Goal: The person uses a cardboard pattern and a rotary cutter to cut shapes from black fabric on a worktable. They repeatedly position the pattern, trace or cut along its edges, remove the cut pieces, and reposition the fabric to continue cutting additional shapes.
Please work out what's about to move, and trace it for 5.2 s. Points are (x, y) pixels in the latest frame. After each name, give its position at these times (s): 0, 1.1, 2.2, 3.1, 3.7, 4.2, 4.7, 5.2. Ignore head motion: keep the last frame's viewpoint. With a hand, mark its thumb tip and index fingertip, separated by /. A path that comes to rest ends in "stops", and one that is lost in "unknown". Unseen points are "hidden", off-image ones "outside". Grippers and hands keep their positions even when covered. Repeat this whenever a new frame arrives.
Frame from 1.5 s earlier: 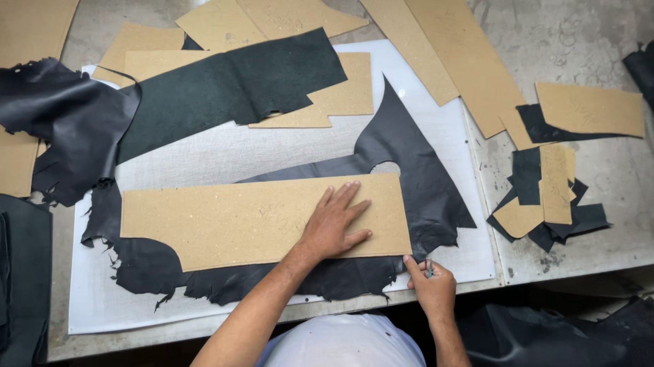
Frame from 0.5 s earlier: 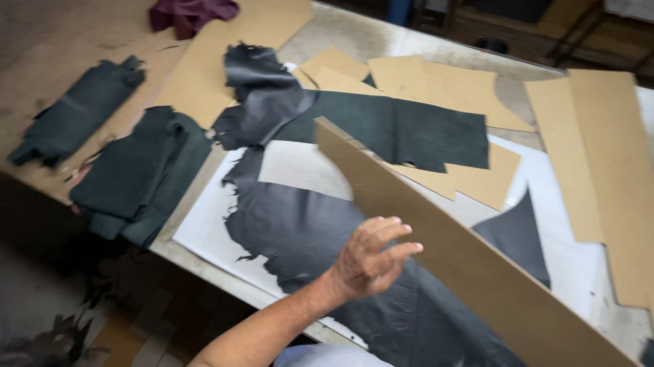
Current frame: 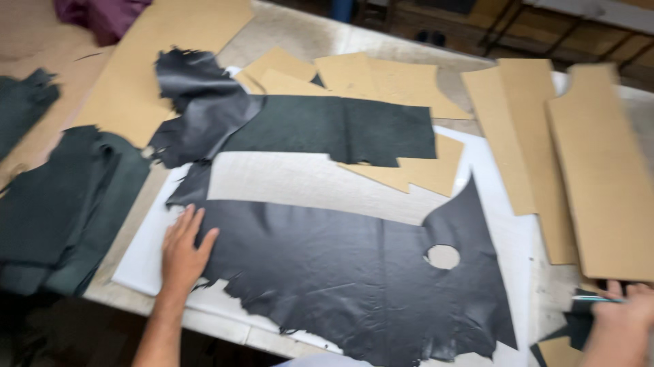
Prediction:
long cardboard pattern: (603, 173) (542, 150) stops
cardboard pattern with curved notch: (498, 138) (513, 135) (484, 235) (364, 262) (335, 249) (326, 256) stops
teal cutter: (595, 299) (513, 241) (464, 351) (475, 325) (445, 293) (458, 310) stops
left hand: (219, 230)/(203, 208) (216, 230)/(202, 212) (219, 230)/(207, 220) (302, 217)/(319, 197) (228, 266)/(234, 242) (229, 283)/(246, 222) (230, 288)/(252, 219) (230, 293)/(253, 224)
right hand: (644, 276)/outside (530, 208)/(525, 201) (482, 318)/(475, 307) (462, 303)/(467, 282) (423, 275)/(438, 258) (433, 297)/(442, 286) stops

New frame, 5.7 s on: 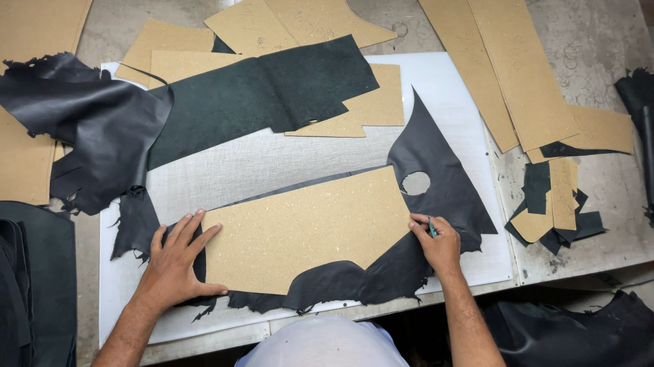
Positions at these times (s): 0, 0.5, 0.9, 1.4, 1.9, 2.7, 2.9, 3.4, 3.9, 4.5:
teal cutter: (431, 228) (426, 232) (430, 231) (403, 222) (274, 239) (271, 238) stops
black leather hide with hole: (347, 279) (347, 279) (347, 279) (347, 279) (347, 279) (327, 280) (332, 281) (327, 281) (332, 279) (340, 280)
left hand: (227, 301)/(222, 224) (227, 301)/(222, 224) (229, 300)/(223, 224) (198, 271)/(163, 246) (192, 280)/(179, 292) (236, 290)/(240, 299) (235, 291)/(237, 302) (241, 297)/(243, 310) (273, 305)/(273, 318) (260, 287)/(228, 273)
right hand: (411, 225)/(413, 216) (409, 228)/(411, 216) (411, 227)/(415, 213) (377, 217)/(380, 205) (256, 269)/(250, 226) stops

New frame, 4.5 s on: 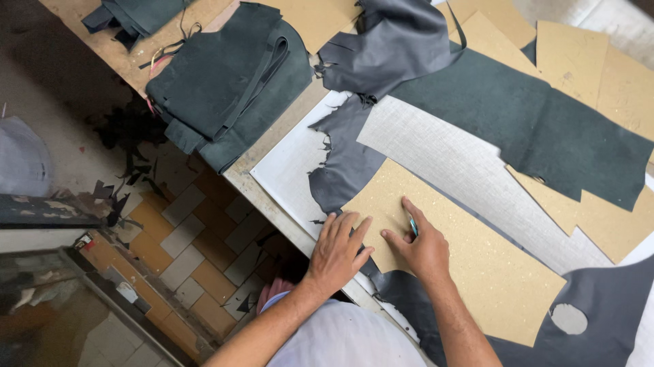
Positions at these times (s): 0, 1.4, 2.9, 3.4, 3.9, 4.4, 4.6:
teal cutter: (414, 226) (407, 148) (569, 291) outside (487, 338) (458, 329) (447, 325)
left hand: (373, 252)/(365, 220) (388, 264)/(370, 211) (385, 270)/(382, 200) (383, 270)/(379, 201) (357, 216)/(366, 207) (402, 214)/(428, 234) (399, 213)/(428, 237)
right hand: (380, 237)/(405, 201) (411, 154)/(400, 147) (564, 293)/(571, 290) (526, 366)/(532, 361) (481, 337)/(489, 327) (346, 233)/(349, 214) (347, 237)/(346, 217)

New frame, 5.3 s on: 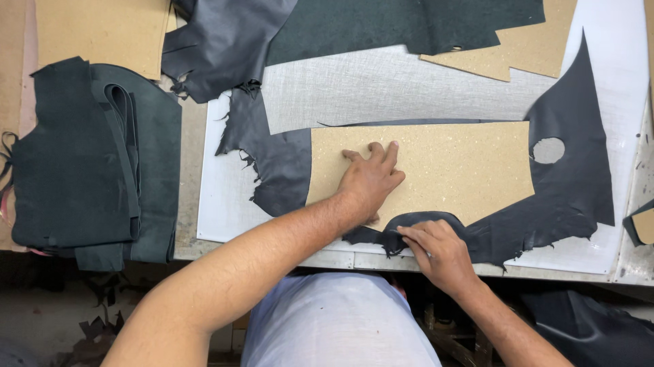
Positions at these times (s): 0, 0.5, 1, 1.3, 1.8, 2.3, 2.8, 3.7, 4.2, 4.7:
teal cutter: (421, 248) (443, 204) (468, 206) (484, 209) (510, 212) (536, 216) (612, 177) (389, 254) (384, 267) (412, 261)
left hand: (365, 212)/(395, 169) (381, 207)/(393, 170) (379, 207)/(393, 171) (374, 206)/(394, 172) (371, 207)/(392, 173) (373, 202)/(388, 173) (370, 201)/(388, 173) (359, 237)/(343, 236) (346, 245)/(336, 244) (269, 164)/(218, 148)
right hand: (405, 240)/(399, 228) (403, 234)/(390, 226) (421, 219)/(407, 211) (460, 218)/(451, 211) (474, 245)/(472, 237) (485, 230)/(472, 224) (558, 193)/(539, 188) (386, 258)/(386, 237) (381, 274)/(380, 257) (393, 255)/(396, 239)

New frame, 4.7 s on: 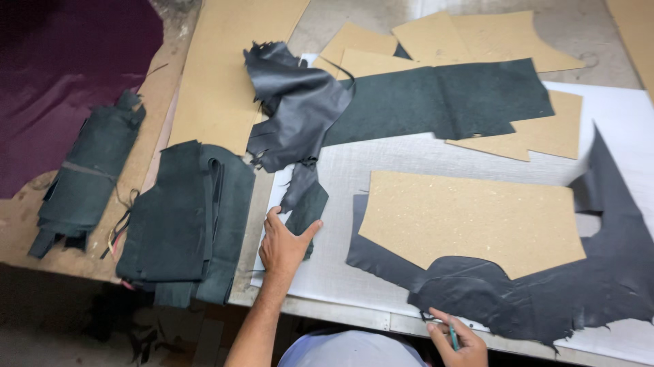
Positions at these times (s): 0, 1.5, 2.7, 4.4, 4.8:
cardboard pattern with curved notch: (470, 219) (470, 219) (470, 219) (268, 32) (276, 49)
teal cutter: (452, 334) outside outside hidden (652, 269)
black leather hide with hole: (485, 294) (499, 267) (619, 251) outside outside
crumpled black leather scrap: (294, 107) (412, 259) (418, 271) outside outside
black leather panel with curved notch: hidden hidden hidden (431, 231) (439, 251)
thin black leather strip: hidden hidden hidden (428, 193) (444, 188)
left hand: (318, 226)/(279, 210) (395, 268)/(384, 253) (449, 260)/(419, 213) (359, 47)/(350, 20) (516, 237)/(502, 223)
right hand: (431, 327)/(434, 310) outside (646, 268)/outside (595, 224)/(604, 209) (579, 265)/(586, 253)

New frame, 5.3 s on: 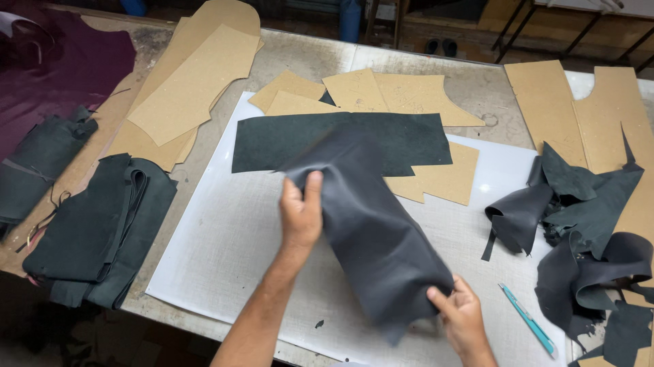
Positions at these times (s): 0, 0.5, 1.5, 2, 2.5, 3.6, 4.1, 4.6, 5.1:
black leather panel with curved notch: (373, 234) (371, 264) (438, 272) (438, 272) (301, 247) (320, 268) stops
thin black leather strip: (279, 260) (211, 304) (344, 216) hidden hidden hidden hidden hidden hidden
left hand: (317, 176)/(316, 187) (184, 250)/(193, 251) (330, 181)/(342, 183) unknown
right hand: (433, 290)/(435, 270) (450, 298)/(484, 269) (562, 286)/(515, 273) unknown

